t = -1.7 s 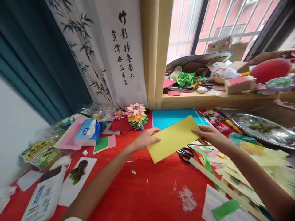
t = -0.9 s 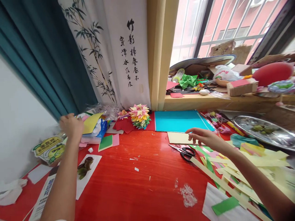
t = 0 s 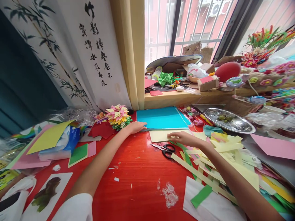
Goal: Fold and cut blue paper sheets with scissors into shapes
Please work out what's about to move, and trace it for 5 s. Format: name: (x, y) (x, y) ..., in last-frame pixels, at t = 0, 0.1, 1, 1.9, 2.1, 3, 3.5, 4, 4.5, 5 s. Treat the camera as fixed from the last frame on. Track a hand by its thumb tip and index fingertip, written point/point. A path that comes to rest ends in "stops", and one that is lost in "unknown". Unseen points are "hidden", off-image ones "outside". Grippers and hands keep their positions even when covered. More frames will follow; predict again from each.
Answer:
blue-topped stack of paper sheets: (160, 118) (161, 118) (163, 115) (163, 115) (163, 116) (163, 116) (163, 115) (163, 116) (163, 115) (165, 105)
left hand: (146, 130)/(147, 125) (146, 130)/(146, 126) (147, 129)/(150, 123) (145, 130)/(149, 124) (145, 130)/(149, 124) (145, 130)/(149, 125) (145, 130)/(149, 125) (145, 130)/(149, 126) (145, 126)/(148, 125) (146, 114)/(148, 112)
right hand: (170, 139)/(167, 139) (171, 139)/(167, 138) (172, 139)/(167, 137) (172, 138)/(167, 136) (173, 138)/(167, 136) (173, 138)/(167, 136) (173, 138)/(167, 136) (172, 138)/(167, 136) (173, 138)/(167, 136) (173, 134)/(168, 133)

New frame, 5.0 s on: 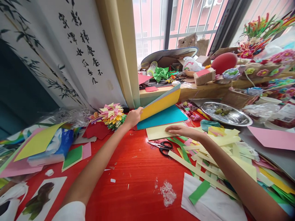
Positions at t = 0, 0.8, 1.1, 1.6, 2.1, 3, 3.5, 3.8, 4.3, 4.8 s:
blue-topped stack of paper sheets: (159, 101) (155, 119) (155, 119) (154, 120) (154, 120) (157, 120) (155, 119) (163, 101) (147, 125) (138, 194)
large golden yellow paper sheet: (161, 106) (166, 118) (166, 119) hidden hidden hidden (169, 125) (156, 123) stops
left hand: (142, 112)/(144, 110) (159, 130)/(159, 131) (158, 129)/(157, 133) (154, 129)/(156, 128) (159, 139)/(159, 130) (156, 142)/(164, 133) (152, 131)/(154, 129) (139, 114)/(144, 107) (119, 163)/(136, 140) outside/(156, 214)
right hand: (170, 131)/(165, 130) (159, 130)/(166, 118) (159, 130)/(166, 119) (161, 133)/(161, 134) (160, 133)/(161, 136) (160, 133)/(160, 136) (161, 133)/(159, 135) (164, 132)/(162, 131) (160, 122)/(158, 121) (168, 138)/(165, 147)

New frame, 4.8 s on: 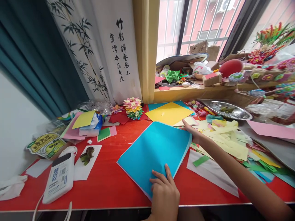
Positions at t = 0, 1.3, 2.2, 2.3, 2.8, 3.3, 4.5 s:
blue-topped stack of paper sheets: (156, 155) (149, 146) (144, 166) stops
left hand: (167, 185)/(169, 167) (117, 158)/(109, 145) (116, 161)/(111, 157) (116, 161)/(111, 158) (114, 162)/(111, 162) (114, 161)/(110, 163) (114, 159)/(111, 162)
right hand: (178, 123)/(175, 131) (186, 147)/(179, 137) (174, 124)/(167, 117) (173, 125)/(167, 117) (165, 125)/(167, 119) (158, 128)/(160, 122) (144, 120)/(145, 117)

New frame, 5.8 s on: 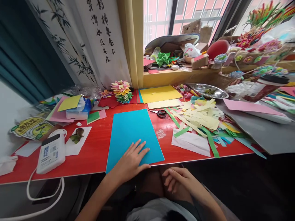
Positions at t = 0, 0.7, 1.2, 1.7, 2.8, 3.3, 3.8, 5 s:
left hand: (149, 166)/(150, 151) (145, 170)/(149, 156) (145, 170)/(149, 157) (145, 169)/(149, 157) (147, 166)/(148, 157) (147, 165)/(148, 157) (147, 164)/(148, 156) (157, 162)/(161, 161)
right hand: (168, 168)/(163, 176) (165, 166)/(159, 169) (162, 164)/(157, 169) stops

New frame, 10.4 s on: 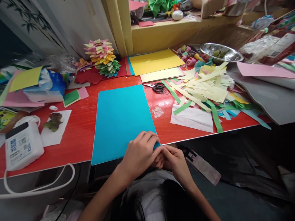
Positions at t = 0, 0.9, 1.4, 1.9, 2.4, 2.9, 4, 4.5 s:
left hand: (161, 145)/(158, 144) (159, 144)/(159, 144) (158, 142)/(159, 143) (159, 147)/(159, 144) (148, 143)/(155, 138) (150, 150)/(150, 139) (149, 146)/(151, 140) (153, 149)/(151, 141)
right hand: (160, 146)/(156, 157) (160, 146)/(157, 157) (160, 147)/(157, 157) (160, 146)/(157, 157) (161, 146)/(155, 152) (160, 147)/(154, 152) (158, 146)/(152, 153) (158, 144)/(152, 154)

